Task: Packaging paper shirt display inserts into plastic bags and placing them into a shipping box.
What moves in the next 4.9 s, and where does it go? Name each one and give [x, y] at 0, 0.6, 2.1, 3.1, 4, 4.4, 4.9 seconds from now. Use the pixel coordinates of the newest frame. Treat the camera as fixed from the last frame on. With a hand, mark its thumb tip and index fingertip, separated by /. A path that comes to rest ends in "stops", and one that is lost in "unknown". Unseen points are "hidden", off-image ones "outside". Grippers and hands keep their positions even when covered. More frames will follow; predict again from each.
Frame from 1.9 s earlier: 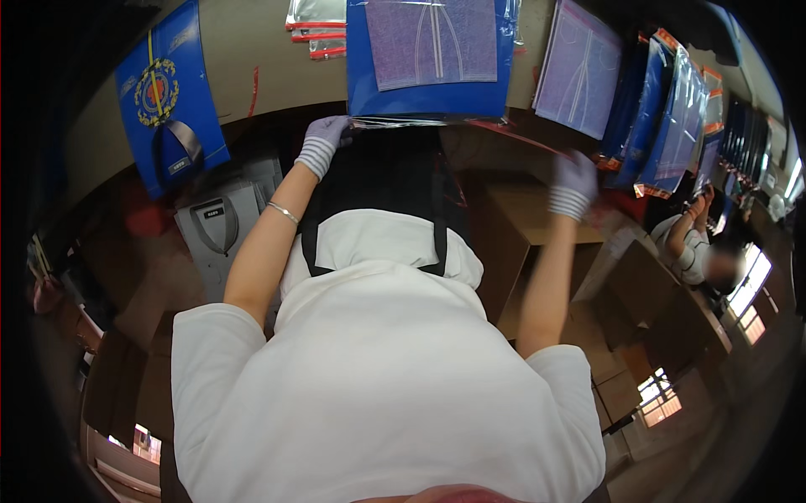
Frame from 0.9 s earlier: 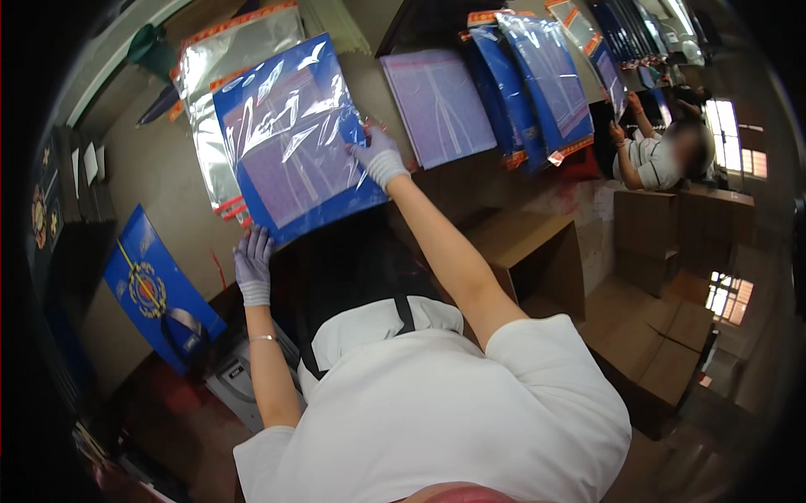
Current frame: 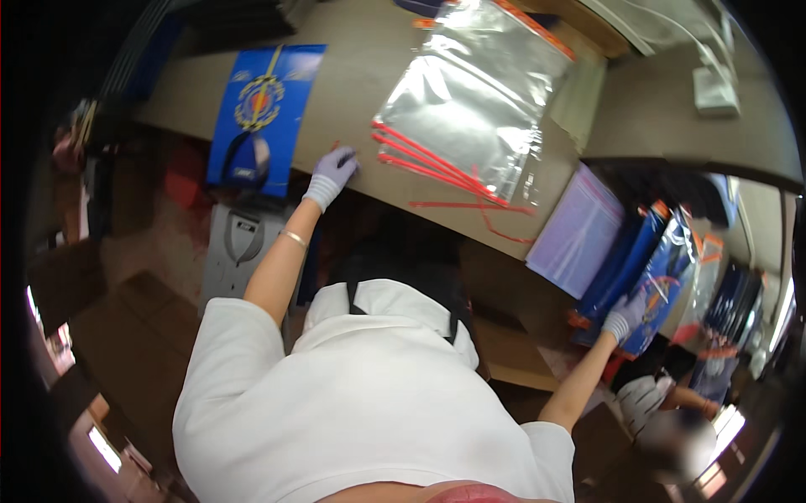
bagged blue paper shirt and purple trousers set: [657, 283] [645, 298] [645, 306] stops
blue paper shirt with gold emblem: [261, 116] [249, 96] [441, 193] [445, 188] [449, 183] stops
left hand: [354, 163]/[353, 150] [270, 117]/[264, 112] [393, 204]/[400, 204] [431, 156]/[434, 149] [329, 126]/[325, 123] [406, 149]/[395, 137] [370, 126]/[369, 123]
right hand: [627, 297]/[644, 288] [608, 293]/[622, 286] [491, 261]/[487, 252] [469, 254]/[463, 244] [459, 249]/[444, 242] stops

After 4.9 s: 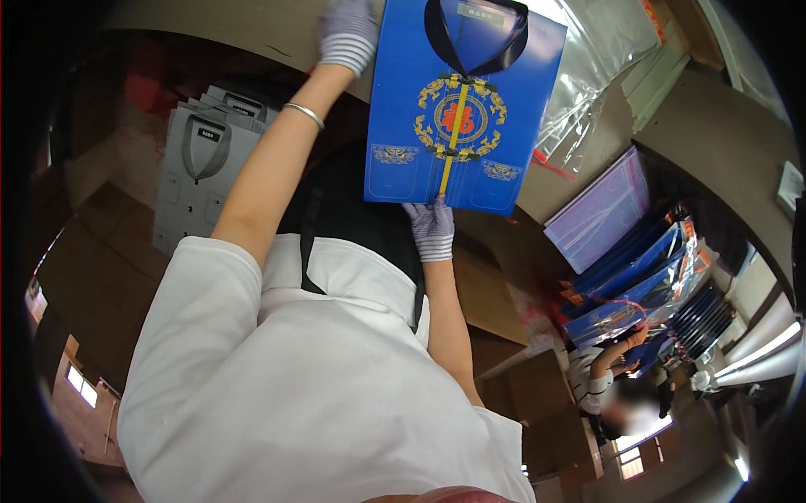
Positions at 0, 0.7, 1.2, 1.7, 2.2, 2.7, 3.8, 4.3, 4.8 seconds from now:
blue paper shirt with gold emblem: [462, 103] [605, 232] [588, 191] [625, 275] [521, 195] [486, 263] [520, 206] [533, 207] [489, 143]
clear plastic bag with orange header: hidden [522, 42] [531, 24] [556, 43] [569, 37] [602, 30] [574, 44] [577, 67] [545, 42]
left hand: [364, 13]/[364, 9] [341, 174]/[326, 173] [481, 39]/[483, 38] [495, 35]/[489, 38] [529, 13]/[521, 12] [562, 50]/[559, 44] [485, 52]/[485, 43] [490, 97]/[493, 89] [496, 54]/[478, 46]
right hand: [443, 195]/[433, 178] [549, 318]/[558, 304] [529, 266]/[540, 249] [530, 336]/[544, 317] [494, 294]/[502, 283] [522, 356]/[529, 334] [509, 300]/[518, 280] [500, 293]/[501, 280] [577, 206]/[569, 204]

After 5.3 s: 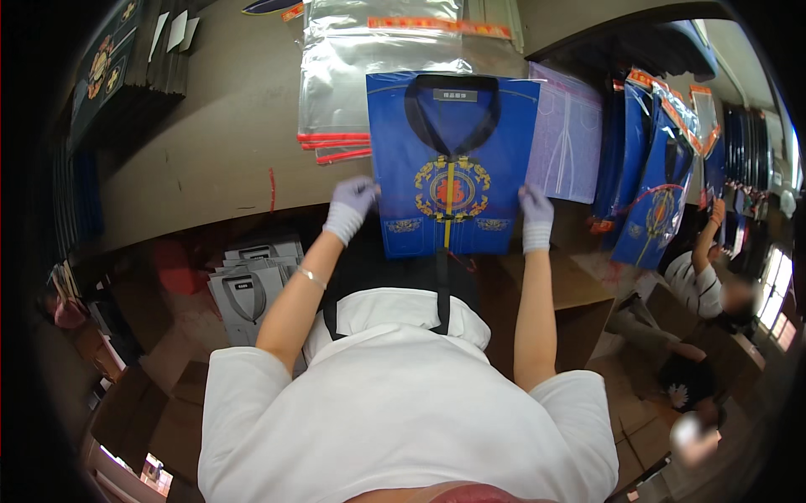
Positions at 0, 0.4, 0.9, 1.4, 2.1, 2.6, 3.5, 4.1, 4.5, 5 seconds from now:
blue paper shirt with gold emblem: [451, 170] [473, 182] [420, 94] [422, 91] [441, 89] [431, 101] [436, 143] [428, 120] [424, 124] [424, 133]
clear plastic bag with orange header: [447, 113] [474, 178] [420, 92] [423, 88] [441, 89] [431, 101] [436, 143] [428, 120] [424, 124] [424, 133]
purple paper trousers: [564, 136] [564, 136] [564, 136] [553, 202] [495, 232] [502, 218] [432, 92] [430, 124] [432, 123] [433, 130]
left hand: [375, 191]/[375, 194] [380, 273]/[381, 270] [394, 251]/[397, 250] [420, 159]/[422, 148] [447, 151]/[447, 145] [439, 167]/[439, 162] [460, 204]/[468, 193] [434, 187]/[436, 178] [384, 189]/[386, 186] [355, 198]/[368, 202]
right hand: [519, 192]/[521, 187] [535, 258]/[529, 246] [435, 192]/[429, 188] [545, 245]/[538, 239] [492, 291]/[488, 284] [538, 273]/[535, 260] [429, 122]/[428, 109] [445, 189]/[440, 186] [503, 284]/[499, 275] [371, 216]/[371, 205]

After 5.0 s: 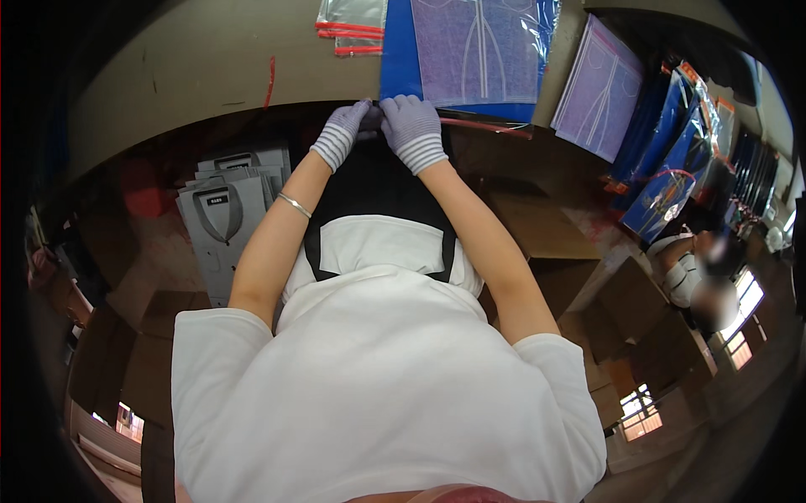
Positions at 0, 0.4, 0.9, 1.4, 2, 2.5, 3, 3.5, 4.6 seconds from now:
blue paper shirt with gold emblem: [469, 44] [450, 48] [448, 31] [478, 12] [684, 108] [704, 138] [659, 152] [653, 148] [681, 154]
clear plastic bag with orange header: [469, 44] [450, 48] [448, 31] [478, 12] [684, 108] [704, 138] [659, 152] [653, 148] [681, 154]
purple paper trousers: [479, 44] [456, 46] [450, 34] [464, 16] [673, 100] [700, 127] [669, 154] [668, 159] hidden
stack of bagged blue paper shirts: [660, 151] [660, 151] [660, 151] [660, 151] [660, 151] [660, 151] [650, 147] [643, 145] [717, 119]
thin red peel-off strip: [479, 126] [550, 172] hidden hidden hidden hidden hidden hidden hidden
left hand: [367, 99]/[379, 107] [349, 100]/[358, 106] [329, 68]/[376, 66] [388, 53]/[410, 24] [764, 133]/[768, 119] [733, 141]/[727, 123] [651, 139]/[623, 97] [667, 138]/[625, 97] [695, 173]/[708, 116]
right hand: [385, 121]/[388, 109] [594, 219]/[598, 219] [463, 128]/[453, 117] [479, 128]/[489, 121] [664, 217]/[676, 208] [687, 266]/[689, 268] [693, 176]/[678, 157] [678, 182]/[662, 169] [691, 178]/[700, 159]

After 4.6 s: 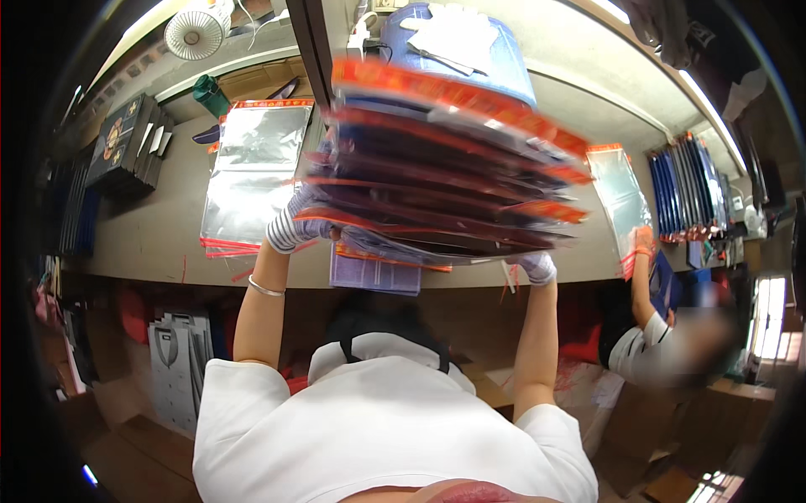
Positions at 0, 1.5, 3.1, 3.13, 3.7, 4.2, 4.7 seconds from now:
blue paper shirt with gold emblem: [435, 239] [480, 447] [436, 406] [436, 405] [424, 397] [435, 392] [432, 391]
clear plastic bag with orange header: [435, 239] [480, 447] [436, 406] [436, 405] [424, 397] [435, 392] [432, 391]
purple paper trousers: hidden [469, 460] [433, 409] [434, 408] [427, 398] [437, 392] [437, 394]
stack of bagged blue paper shirts: [447, 170] [525, 446] [433, 405] [434, 405] [421, 396] [432, 392] [428, 391]
left hand: [337, 244]/[337, 187] [493, 415]/[523, 391] [458, 398]/[447, 377] [458, 397]/[447, 376] [443, 375]/[434, 363] [468, 389]/[476, 384] [475, 370]/[476, 366]
right hand: [495, 254]/[496, 226] outside [456, 432]/[449, 425] [457, 432]/[449, 424] [438, 411]/[438, 417] [440, 405]/[447, 408] [374, 394]/[372, 393]

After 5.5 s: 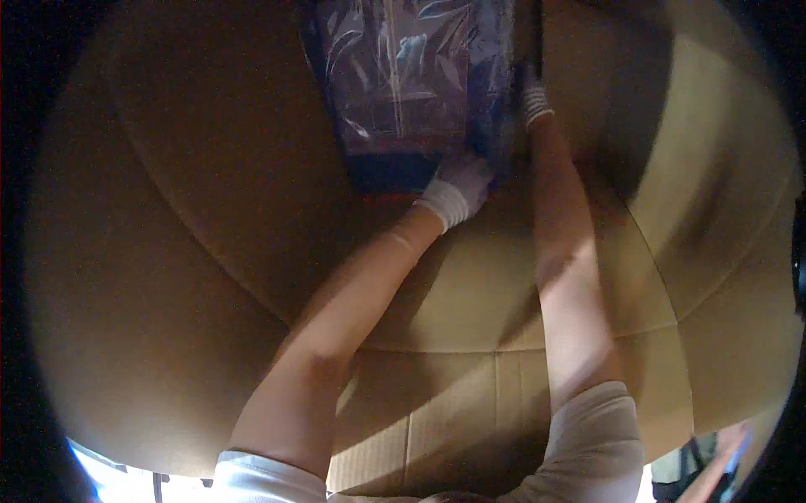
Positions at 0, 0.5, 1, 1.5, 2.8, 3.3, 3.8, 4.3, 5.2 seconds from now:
blue paper shirt with gold emblem: [409, 82] [316, 98] [379, 70] [379, 70] hidden hidden hidden hidden hidden
clear plastic bag with orange header: [409, 82] [316, 98] [379, 70] [379, 70] hidden hidden hidden hidden hidden
purple paper trousers: [397, 69] [305, 95] [367, 66] [367, 66] hidden hidden hidden hidden hidden
stack of bagged blue paper shirts: [418, 88] [327, 102] [386, 74] [386, 74] hidden hidden hidden hidden hidden
stack of grey paper shirts: hidden hidden hidden hidden [398, 471] [398, 471] [398, 471] [404, 456] [402, 442]
left hand: [484, 186]/[487, 174] [428, 207]/[429, 190] [529, 275]/[508, 232] [336, 478]/[333, 457] [364, 477]/[357, 468] outside [502, 495]/[509, 486] [501, 434]/[496, 418] [493, 423]/[487, 406]
right hand: [509, 6]/[505, 0] [403, 58]/[399, 50] [498, 115]/[491, 102] outside/[408, 460] [251, 488]/[285, 493] [265, 499]/[263, 490] [306, 485]/[300, 472] [328, 441]/[324, 426] [330, 423]/[334, 414]

